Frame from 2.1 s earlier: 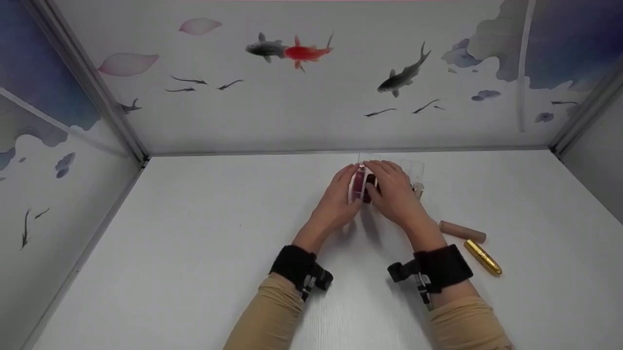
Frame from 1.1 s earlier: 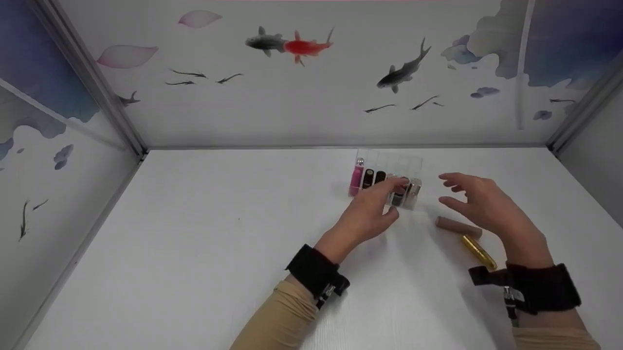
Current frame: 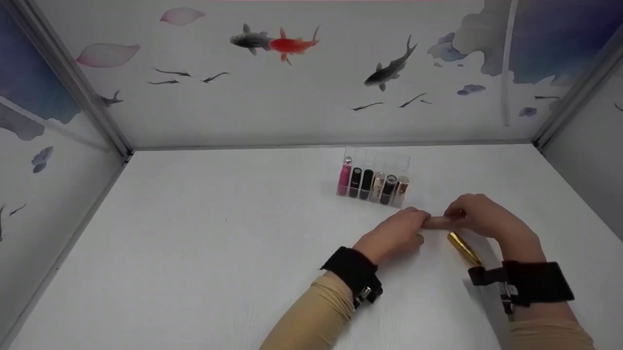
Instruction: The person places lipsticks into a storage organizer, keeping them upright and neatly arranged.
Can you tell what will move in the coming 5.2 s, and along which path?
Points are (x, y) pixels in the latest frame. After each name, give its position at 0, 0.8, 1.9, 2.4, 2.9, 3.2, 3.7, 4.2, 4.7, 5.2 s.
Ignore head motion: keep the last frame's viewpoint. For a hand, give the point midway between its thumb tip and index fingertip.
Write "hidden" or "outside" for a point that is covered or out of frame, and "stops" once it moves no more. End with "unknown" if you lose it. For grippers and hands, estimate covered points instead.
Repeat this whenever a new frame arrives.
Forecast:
tan lipstick tube: (441, 223) (407, 181) (370, 147) (363, 152) (360, 152) (360, 152) (362, 157) (361, 160) (359, 163) hidden
left hand: (428, 228) (408, 184) (373, 148) (367, 150) (364, 148) (364, 149) (365, 157) (363, 160) (362, 162) (362, 166)
right hand: (451, 222) (420, 180) (380, 149) (375, 153) (372, 153) (375, 155) (376, 159) (375, 163) (373, 165) (370, 169)

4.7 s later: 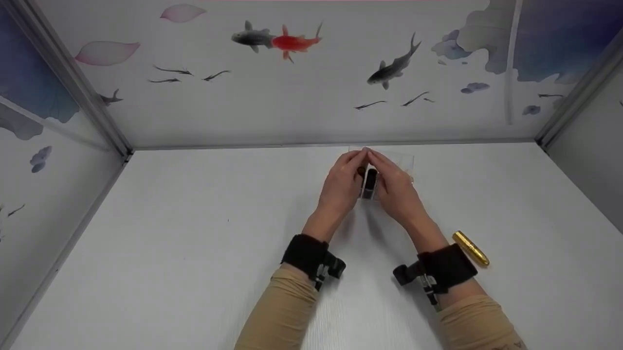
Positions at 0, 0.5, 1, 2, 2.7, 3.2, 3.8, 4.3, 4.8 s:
shiny gold lipstick tube: (471, 248) (471, 248) (471, 248) (471, 248) (471, 248) (471, 248) (458, 250) (436, 228) (430, 205)
left hand: (366, 161) (366, 166) (366, 169) (368, 169) (416, 190) (437, 224) (445, 246) (430, 228) (427, 204)
right hand: (377, 164) (374, 168) (372, 172) (383, 175) (432, 208) (463, 238) (458, 254) (436, 230) (430, 204)

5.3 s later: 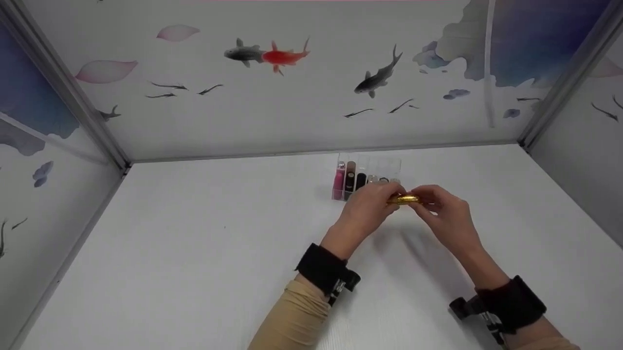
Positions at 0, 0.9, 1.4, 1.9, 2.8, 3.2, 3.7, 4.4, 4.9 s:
shiny gold lipstick tube: (404, 199) (387, 167) (371, 159) (363, 162) (366, 162) (365, 164) (364, 170) hidden hidden
left hand: (405, 201) (392, 170) (375, 160) (366, 159) (371, 167) (366, 167) (367, 173) (365, 177) (365, 179)
right hand: (415, 200) (399, 166) (380, 162) (375, 166) (379, 166) (377, 169) (374, 175) (372, 180) (372, 182)

